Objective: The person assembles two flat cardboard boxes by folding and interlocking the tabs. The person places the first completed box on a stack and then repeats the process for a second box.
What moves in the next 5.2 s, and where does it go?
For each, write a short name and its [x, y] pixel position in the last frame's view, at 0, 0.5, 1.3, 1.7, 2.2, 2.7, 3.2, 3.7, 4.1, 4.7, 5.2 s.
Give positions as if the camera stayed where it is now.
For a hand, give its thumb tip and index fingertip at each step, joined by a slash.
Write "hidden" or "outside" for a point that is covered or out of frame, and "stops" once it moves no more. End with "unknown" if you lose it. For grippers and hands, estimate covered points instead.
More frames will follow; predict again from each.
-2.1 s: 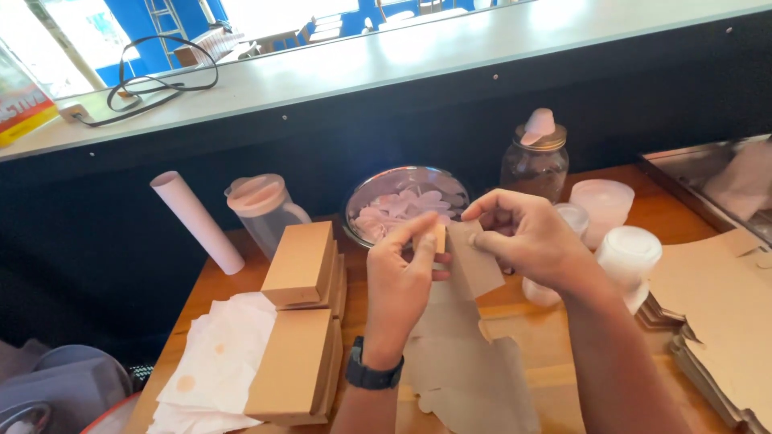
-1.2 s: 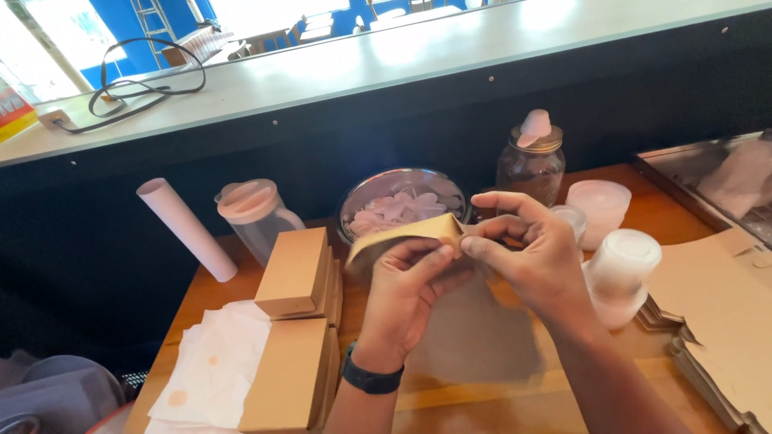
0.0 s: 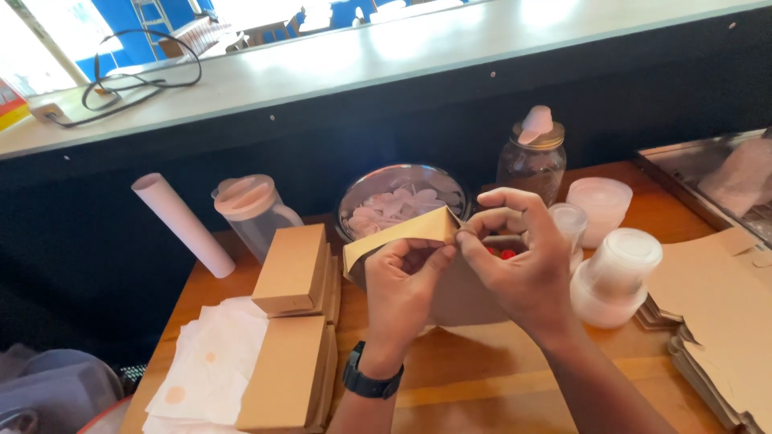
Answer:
brown cardboard takeout box: [444, 272] [442, 276] [406, 242] [406, 247] [397, 249] [395, 235] [423, 267] [401, 218] [469, 203] [479, 196] [412, 240]
left hand: [460, 241]/[449, 244] [454, 242]/[441, 243] [427, 252]/[425, 248] [415, 263]/[416, 271] [412, 264]/[411, 270] [402, 247]/[389, 244] [397, 244]/[376, 259] [420, 251]/[392, 246] [456, 283]/[460, 269] [479, 265]/[464, 220] [461, 260]/[438, 227]
right hand: [463, 235]/[483, 200] [462, 243]/[467, 221] [446, 256]/[446, 254] [455, 280]/[460, 250] [431, 303]/[435, 270] [450, 285]/[422, 253] [447, 324]/[440, 317] [448, 305]/[435, 295] [490, 234]/[486, 234] [501, 237]/[489, 222] [470, 241]/[471, 226]

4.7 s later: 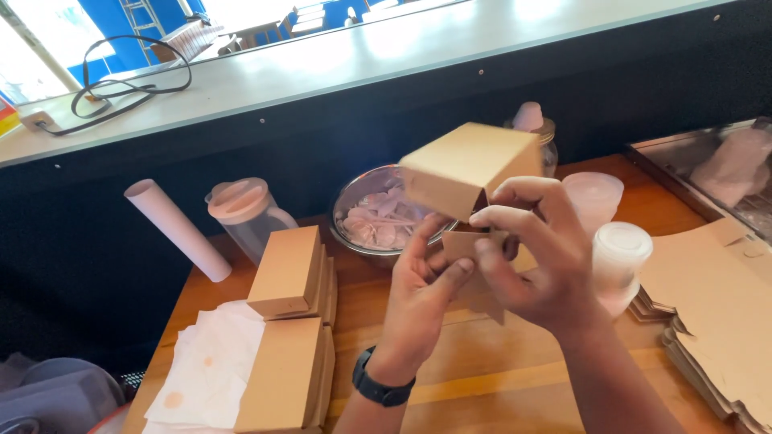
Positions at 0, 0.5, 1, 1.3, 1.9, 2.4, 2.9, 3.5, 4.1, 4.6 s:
brown cardboard takeout box: [468, 193] [404, 239] [417, 250] [408, 247] [406, 255] [397, 248] [387, 251] [377, 248] [390, 248] [413, 252]
left hand: [470, 262]/[455, 217] [453, 257]/[429, 225] [446, 263]/[410, 223] [441, 260]/[392, 218] [433, 254]/[385, 223] [417, 254]/[362, 227] [425, 250]/[368, 223] [416, 252]/[355, 217] [423, 249]/[392, 225] [373, 230]/[380, 209]
right hand: [490, 233]/[478, 218] [460, 238]/[460, 223] [473, 234]/[491, 197] [463, 241]/[483, 200] [466, 237]/[490, 199] [458, 296]/[450, 281] [450, 248]/[468, 262] [445, 252]/[452, 255] [453, 247]/[462, 256] [459, 302]/[444, 206]

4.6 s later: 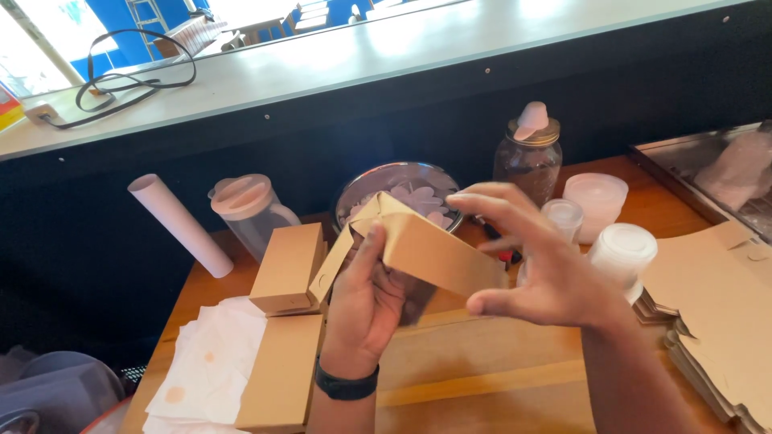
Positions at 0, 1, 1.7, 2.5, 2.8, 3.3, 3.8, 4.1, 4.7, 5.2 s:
brown cardboard takeout box: [416, 251] [390, 211] [418, 230] [456, 263] [441, 254] [448, 245] [450, 268] [446, 265] [442, 248] [445, 275]
left hand: [377, 228]/[384, 207] [441, 257]/[403, 197] [456, 251]/[459, 236] [449, 248]/[453, 240] [446, 242]/[442, 236] [454, 247]/[450, 242] [448, 245]/[441, 242] [445, 244]/[438, 242] [447, 243]/[439, 237] [448, 244]/[436, 236]
right hand: [463, 302]/[449, 205] [442, 295]/[435, 234] [479, 224]/[465, 219] [483, 219]/[463, 215] [469, 233]/[456, 247] [465, 240]/[483, 216] [464, 233]/[491, 211] [462, 231]/[486, 208] [470, 242]/[493, 183] [466, 236]/[500, 199]

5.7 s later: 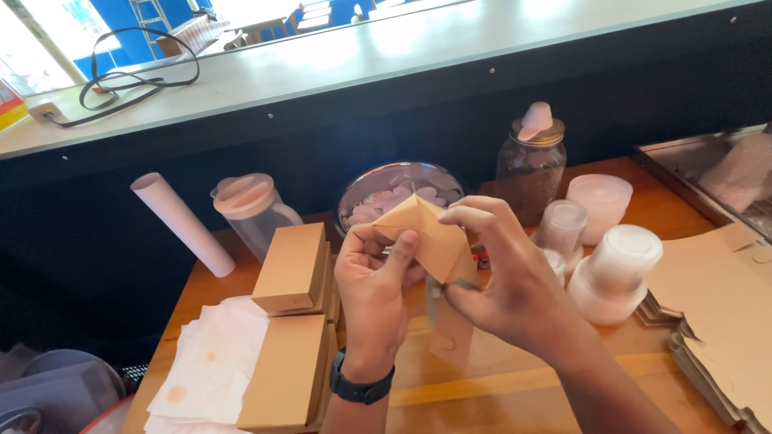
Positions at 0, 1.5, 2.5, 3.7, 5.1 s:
brown cardboard takeout box: [432, 256] [423, 257] [421, 238] [454, 219] [465, 278]
left hand: [413, 232]/[392, 231] [417, 236]/[408, 223] [429, 243]/[417, 224] [443, 292]/[429, 272] [432, 314]/[396, 277]
right hand: [456, 285]/[444, 221] [449, 268]/[466, 273] [458, 247]/[469, 250] [523, 210]/[497, 179] [523, 266]/[507, 226]

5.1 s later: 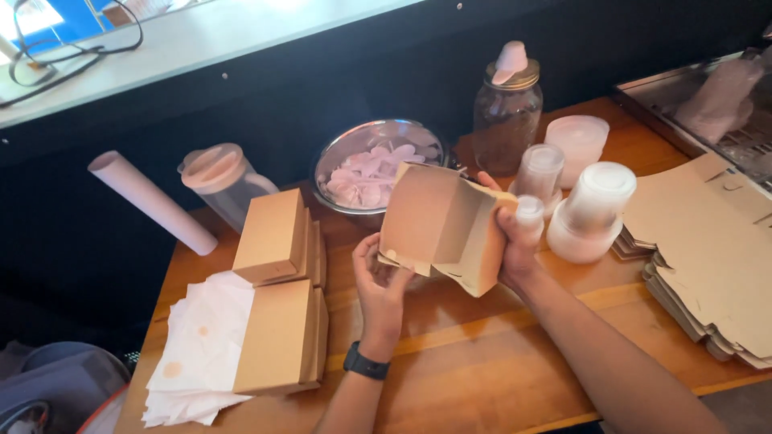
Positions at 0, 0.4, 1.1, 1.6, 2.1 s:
brown cardboard takeout box: [444, 229] [468, 236] [433, 225] [433, 224] [434, 236]
left hand: [415, 267]/[377, 235] [445, 282]/[445, 254] [424, 275]/[415, 247] [422, 280]/[414, 249] [415, 284]/[411, 252]
right hand: [500, 210]/[483, 173] [486, 209]/[485, 177] [443, 268]/[469, 187] [442, 257]/[468, 196] [467, 240]/[450, 206]

